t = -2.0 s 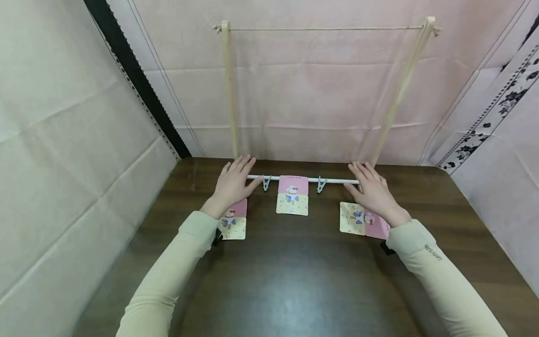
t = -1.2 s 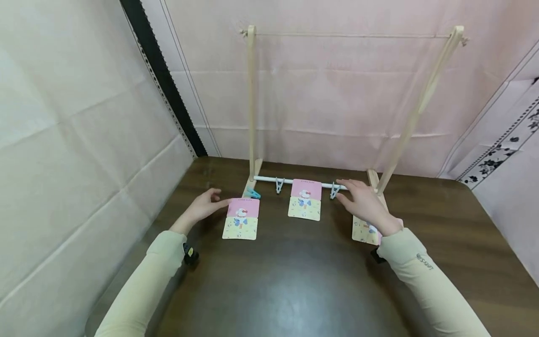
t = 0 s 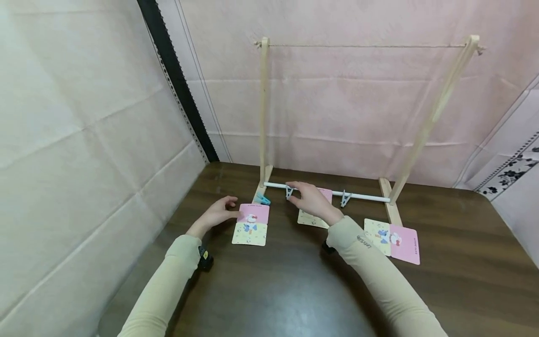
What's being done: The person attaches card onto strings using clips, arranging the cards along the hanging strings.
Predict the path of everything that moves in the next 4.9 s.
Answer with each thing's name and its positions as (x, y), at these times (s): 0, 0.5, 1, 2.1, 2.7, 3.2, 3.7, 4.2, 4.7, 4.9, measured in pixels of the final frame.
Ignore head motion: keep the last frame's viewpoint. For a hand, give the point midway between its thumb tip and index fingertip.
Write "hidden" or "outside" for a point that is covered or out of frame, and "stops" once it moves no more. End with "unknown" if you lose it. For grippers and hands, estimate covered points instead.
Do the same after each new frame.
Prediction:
pink and yellow Hello Kitty card: (251, 225) (251, 225) (251, 225) (251, 225) (249, 227) (245, 228) (240, 229) (236, 228) (236, 224) (236, 223)
left hand: (238, 206) (240, 207) (236, 211) (239, 215) (238, 215) (235, 216) (231, 215) (228, 212) (229, 208) (229, 207)
right hand: (285, 190) (275, 191) (273, 191) (258, 194) (256, 197) (255, 198) (255, 199) (256, 200) (262, 203) (264, 204)

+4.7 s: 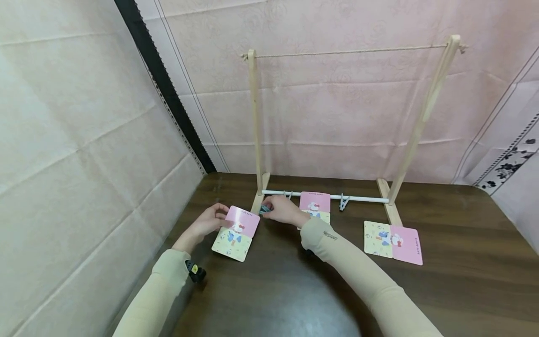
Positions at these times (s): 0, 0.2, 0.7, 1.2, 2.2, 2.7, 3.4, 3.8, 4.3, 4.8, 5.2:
pink and yellow Hello Kitty card: (236, 233) (236, 232) (239, 229) (244, 223) (261, 206) (273, 190) (288, 164) (301, 149) (315, 135) (322, 115) (327, 104)
turquoise clothespin: (265, 209) (268, 209) (280, 214) (301, 216) (335, 218) (347, 221) (358, 221) (363, 222) (370, 222) (372, 219) (379, 216)
left hand: (229, 217) (228, 216) (232, 215) (238, 209) (254, 193) (266, 178) (278, 152) (290, 138) (303, 123) (309, 103) (313, 92)
right hand: (261, 210) (263, 211) (276, 216) (297, 219) (332, 220) (343, 222) (354, 222) (359, 222) (365, 221) (367, 220) (373, 215)

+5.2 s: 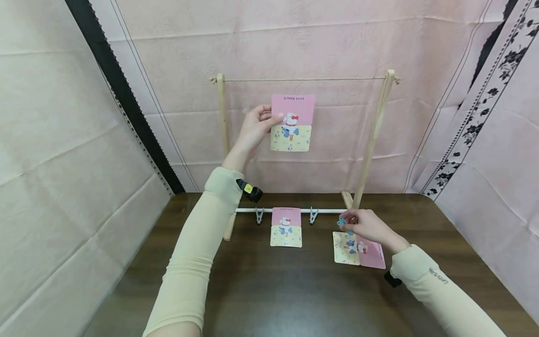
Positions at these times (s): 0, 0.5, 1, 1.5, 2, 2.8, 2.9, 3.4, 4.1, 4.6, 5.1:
pink and yellow Hello Kitty card: (292, 123) (296, 117) (297, 114) stops
turquoise clothespin: (344, 224) (348, 221) (354, 220) (358, 212) (365, 179) (353, 128) (353, 120) (346, 82) (332, 63) (323, 63) (315, 64)
left hand: (279, 112) (283, 106) (285, 102) (284, 101) (283, 101) (284, 101) (283, 101) (284, 100) (283, 102) (285, 101) (288, 101)
right hand: (339, 223) (343, 220) (349, 216) (353, 208) (360, 175) (349, 122) (349, 113) (344, 74) (332, 56) (323, 55) (315, 56)

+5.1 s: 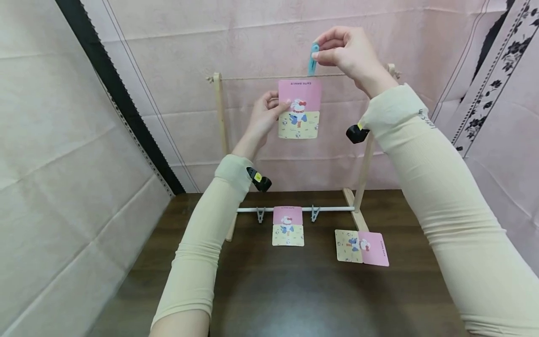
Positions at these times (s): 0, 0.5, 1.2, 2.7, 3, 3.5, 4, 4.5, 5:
turquoise clothespin: (313, 60) (309, 62) (302, 66) (297, 73) stops
right hand: (313, 52) (308, 54) (301, 58) (295, 66) stops

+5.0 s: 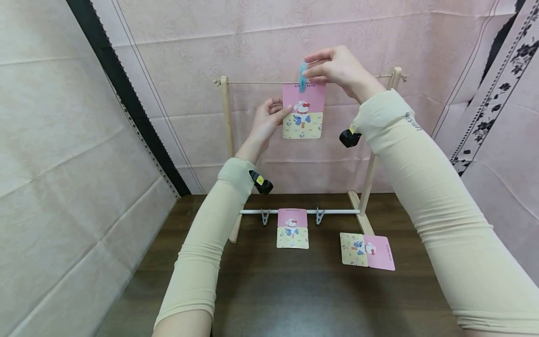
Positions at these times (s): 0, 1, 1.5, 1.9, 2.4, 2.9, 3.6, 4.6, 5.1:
left hand: (287, 104) (267, 122) (248, 141) (237, 156) (218, 168) (227, 188) (232, 199) (255, 207) (265, 212)
right hand: (303, 68) (325, 74) (346, 101) (359, 123) (362, 151) (353, 178) (348, 194) (352, 205) (355, 207)

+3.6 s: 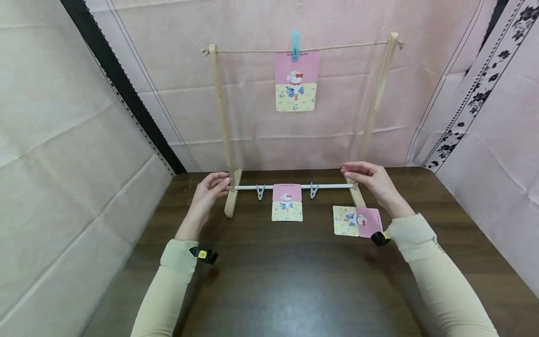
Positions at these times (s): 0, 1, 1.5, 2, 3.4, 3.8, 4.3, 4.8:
left hand: (226, 177) (250, 185) (259, 190) (265, 194) (275, 198) (275, 199) (272, 198) (268, 200)
right hand: (342, 170) (346, 181) (348, 183) (347, 183) (345, 182) (341, 180) (328, 179) (316, 184)

